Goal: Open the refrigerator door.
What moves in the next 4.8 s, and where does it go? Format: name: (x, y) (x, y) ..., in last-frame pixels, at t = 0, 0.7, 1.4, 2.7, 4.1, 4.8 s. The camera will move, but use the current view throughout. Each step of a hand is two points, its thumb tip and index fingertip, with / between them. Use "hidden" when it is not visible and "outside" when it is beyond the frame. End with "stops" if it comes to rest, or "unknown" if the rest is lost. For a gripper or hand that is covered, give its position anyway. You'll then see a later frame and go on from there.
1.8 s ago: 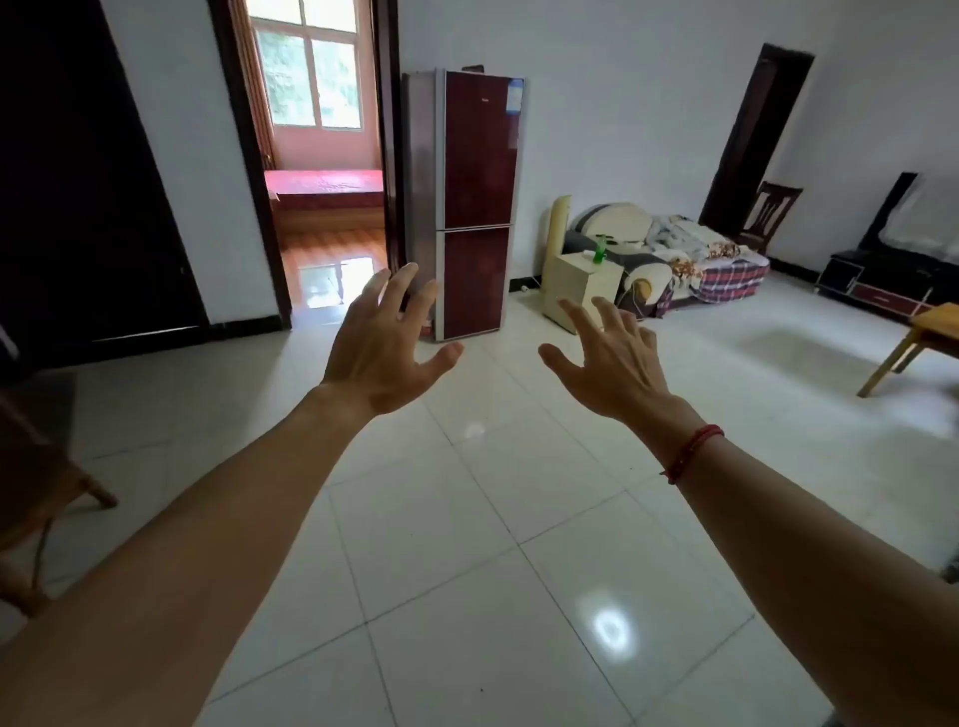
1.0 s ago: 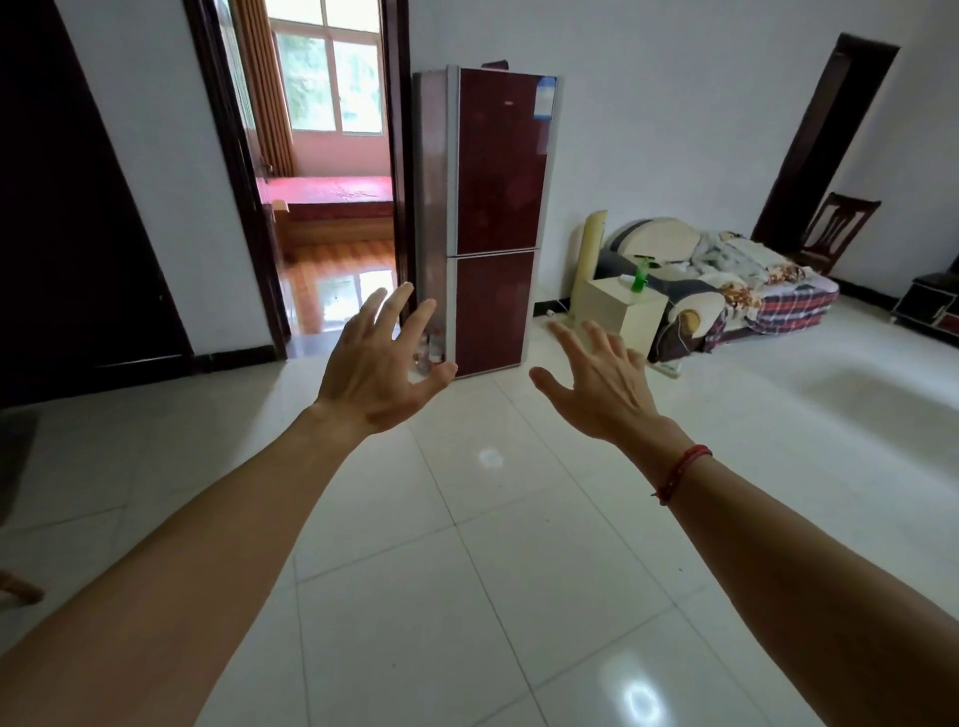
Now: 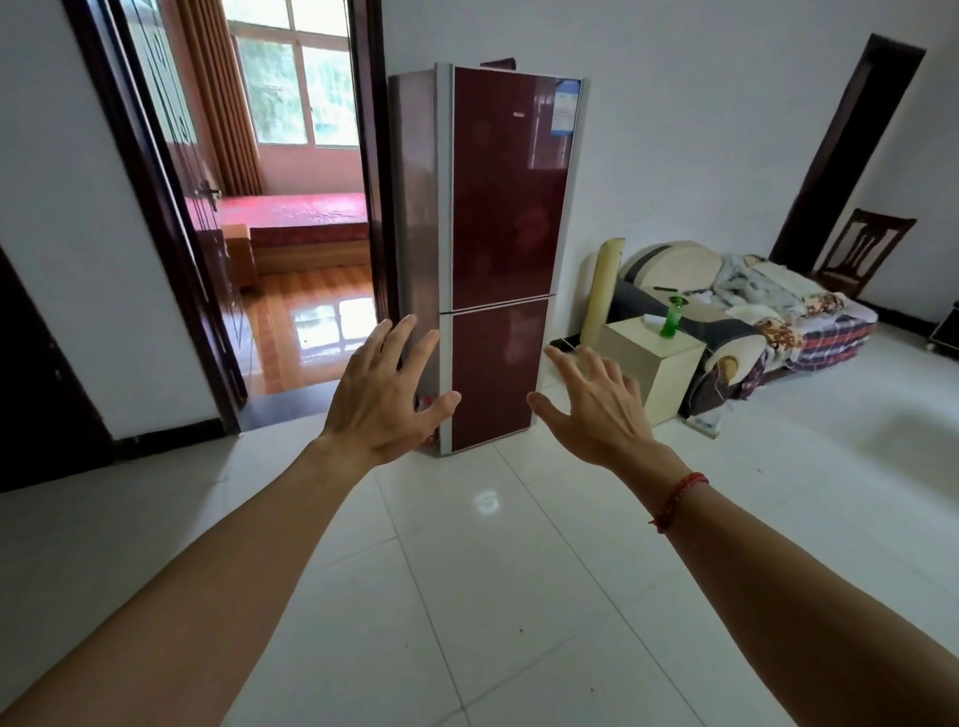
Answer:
maroon upper refrigerator door: (508, 190) (508, 190) (508, 190) (508, 190) (517, 180) (529, 195)
left hand: (456, 388)/(430, 337) (457, 268)/(441, 246) (430, 232)/(421, 213) (446, 164)/(433, 159) (464, 178)/(460, 169) (489, 201)/(490, 197)
right hand: (530, 392)/(550, 342) (500, 274)/(509, 251) (461, 238)/(470, 222) (445, 208)/(465, 182) (457, 215)/(486, 188) (499, 219)/(526, 196)

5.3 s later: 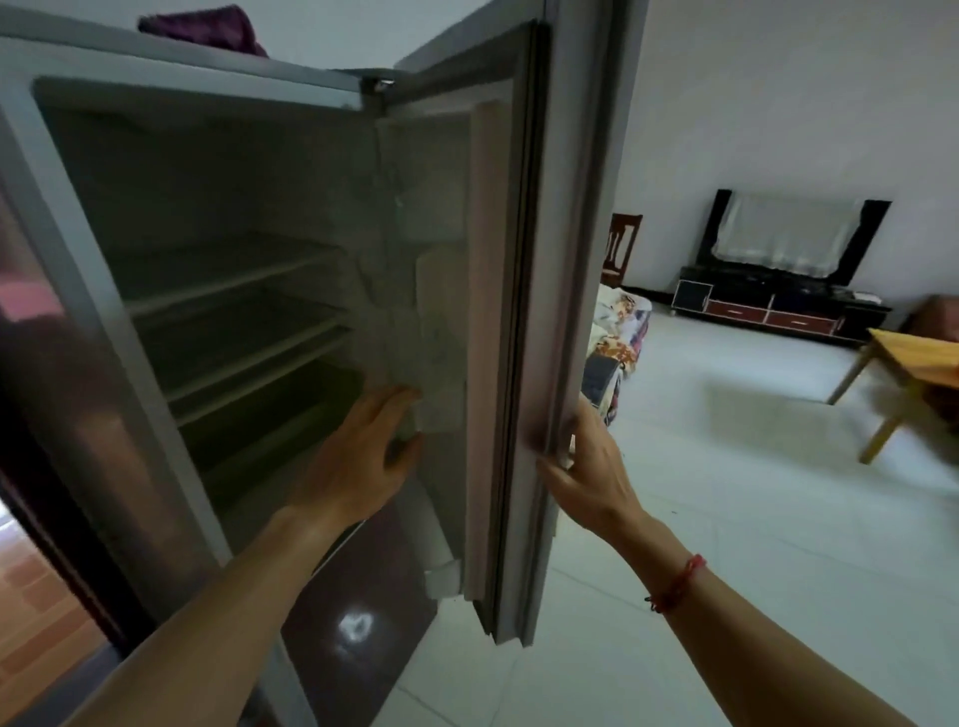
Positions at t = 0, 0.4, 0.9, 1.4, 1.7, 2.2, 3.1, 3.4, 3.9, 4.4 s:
maroon upper refrigerator door: (479, 342) (509, 322) (535, 295) (548, 274) (552, 262) (560, 257) (571, 270) stops
left hand: (422, 434)/(417, 388) (493, 437)/(493, 390) (556, 405)/(568, 365) (584, 378)/(597, 341) (598, 363)/(606, 331) (602, 361)/(611, 323) (555, 349)/(538, 314) (487, 356)/(462, 306) (371, 371)/(330, 306) (390, 365)/(354, 306)
right hand: (535, 448)/(545, 406) (599, 437)/(636, 369) (636, 417)/(683, 353) (656, 376)/(701, 320) (656, 356)/(698, 304) (654, 335)/(691, 291) (608, 327)/(640, 280) (543, 335)/(569, 276) (452, 356)/(467, 284) (468, 350)/(479, 281)

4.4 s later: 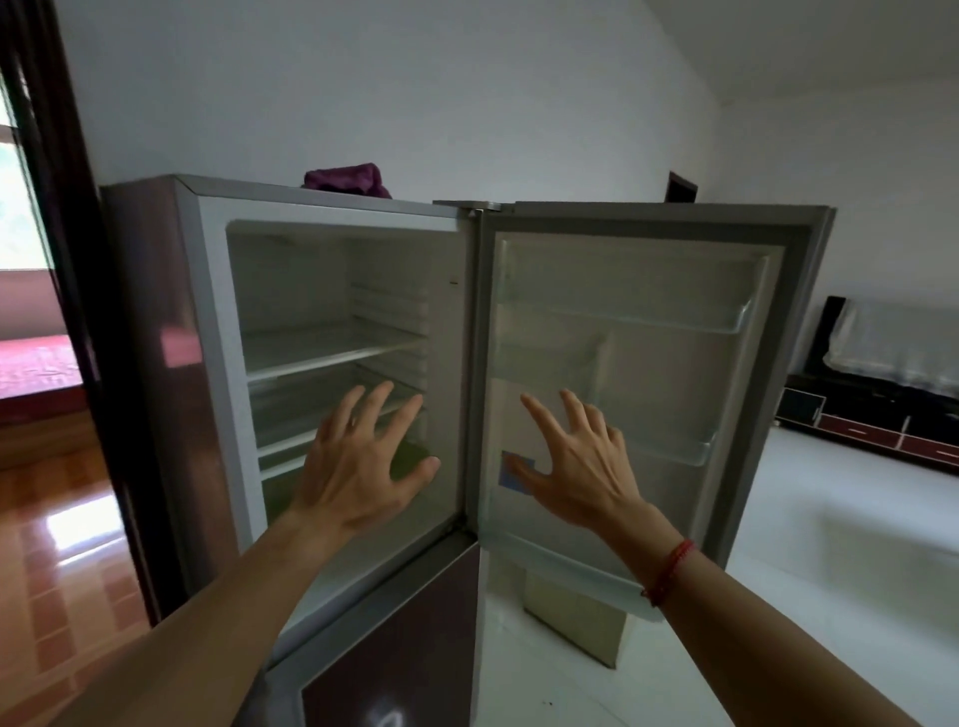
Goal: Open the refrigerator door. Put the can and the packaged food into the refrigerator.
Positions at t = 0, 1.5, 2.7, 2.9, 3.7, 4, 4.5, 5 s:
left hand: (433, 457)/(414, 399) outside outside outside outside outside outside outside
right hand: (508, 452)/(527, 388) outside outside outside outside outside outside outside

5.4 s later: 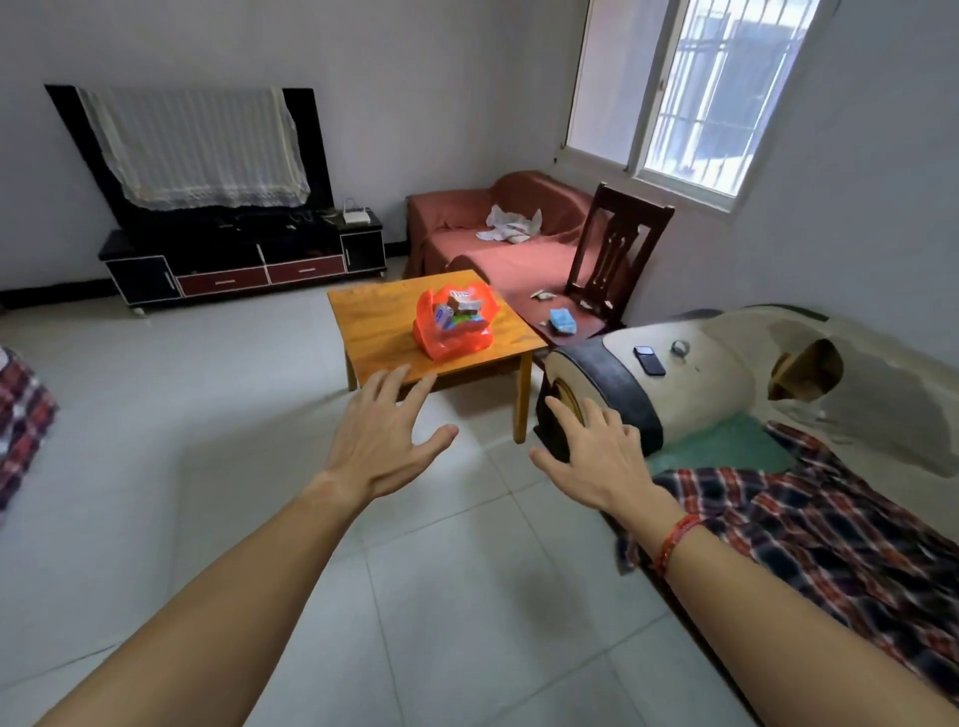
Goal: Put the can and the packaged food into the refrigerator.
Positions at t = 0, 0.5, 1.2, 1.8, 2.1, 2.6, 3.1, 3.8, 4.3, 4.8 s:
purple and blue drink can: (444, 318) (444, 318) (444, 318) (444, 318) (444, 318) (444, 318) (444, 318) (447, 317) (450, 309) (446, 246)
brown food in clear and white packet: (466, 303) (466, 303) (466, 303) (466, 303) (466, 303) (466, 303) (466, 303) (465, 303) (470, 291) (472, 224)
left hand: (454, 422)/(429, 373) (464, 326)/(443, 301) (451, 268)/(436, 252) (456, 256)/(439, 249) (456, 265)/(440, 257) (459, 277)/(444, 280) (450, 308)/(437, 298) (449, 321)/(444, 308) (455, 312)/(447, 302) (457, 250)/(447, 239)
right hand: (530, 442)/(551, 395) (515, 340)/(527, 309) (487, 273)/(498, 254) (482, 261)/(489, 248) (479, 264)/(483, 253) (471, 271)/(477, 267) (469, 287)/(478, 292) (465, 298)/(478, 302) (476, 293)/(478, 296) (477, 232)/(476, 228)

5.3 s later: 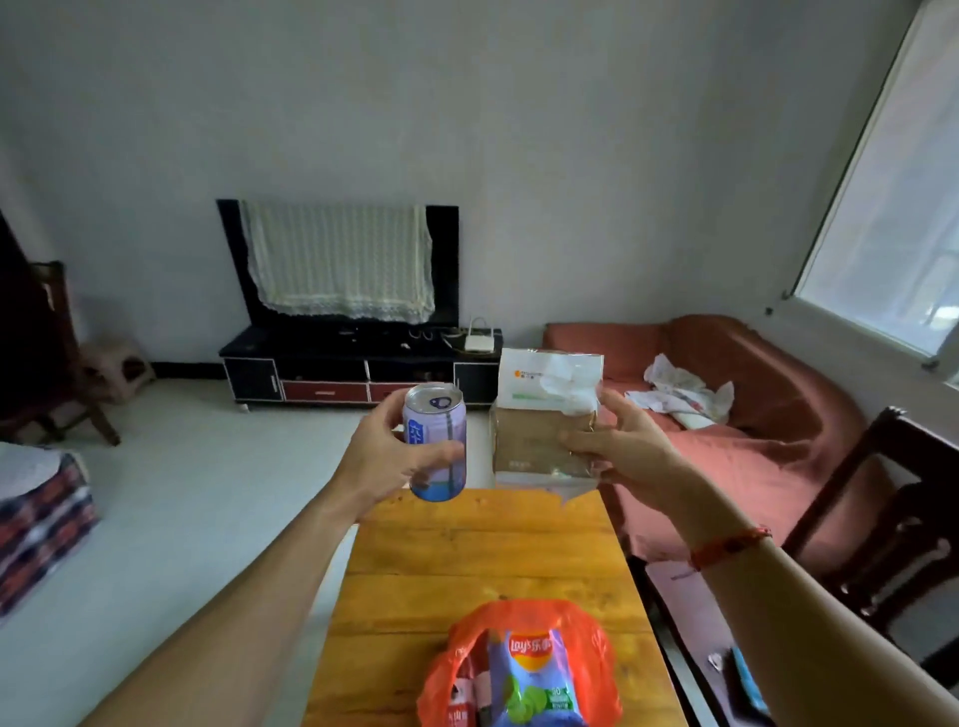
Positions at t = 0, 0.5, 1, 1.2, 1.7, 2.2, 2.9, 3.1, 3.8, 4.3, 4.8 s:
purple and blue drink can: (435, 442) (256, 323) (64, 357) outside hidden hidden hidden hidden hidden hidden hidden
brown food in clear and white packet: (545, 421) (441, 308) (334, 298) (238, 313) outside hidden hidden hidden hidden hidden hidden
left hand: (457, 453)/(441, 400) (286, 324)/(268, 269) (109, 347)/(79, 276) outside unknown
right hand: (562, 449)/(563, 408) (456, 331)/(470, 278) (351, 325)/(366, 264) (264, 340)/(278, 269) outside unknown

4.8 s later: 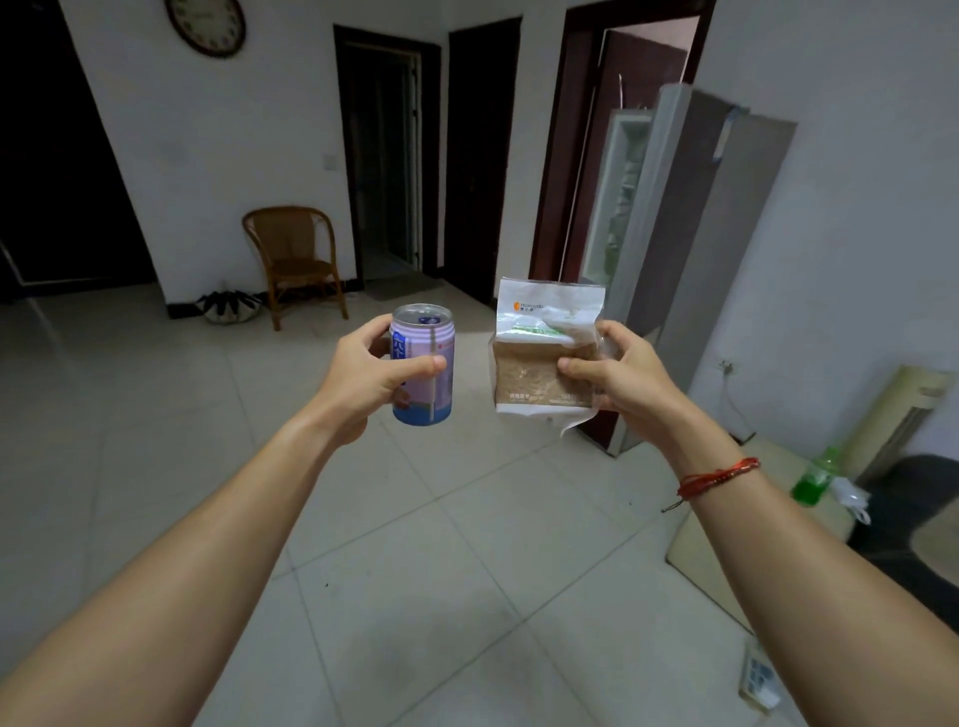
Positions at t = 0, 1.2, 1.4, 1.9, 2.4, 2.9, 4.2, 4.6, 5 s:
purple and blue drink can: (423, 364) (446, 219) (450, 214) (462, 203) (488, 196) (544, 189) (636, 165) (649, 165) (663, 170)
brown food in clear and white packet: (547, 349) (500, 225) (499, 223) (500, 212) (521, 206) (578, 197) (663, 169) (681, 168) (689, 171)
left hand: (445, 359)/(428, 320) (454, 219)/(449, 203) (457, 214)/(452, 200) (466, 202)/(465, 194) (492, 197)/(492, 186) (546, 191)/(550, 180) (639, 164)/(641, 158) (654, 164)/(655, 157) (667, 169)/(669, 164)
right hand: (559, 369)/(570, 335) (501, 230)/(508, 219) (499, 227)/(508, 218) (500, 215)/(508, 208) (521, 210)/(527, 203) (577, 200)/(586, 194) (662, 171)/(674, 164) (679, 170)/(692, 164) (690, 174)/(697, 165)

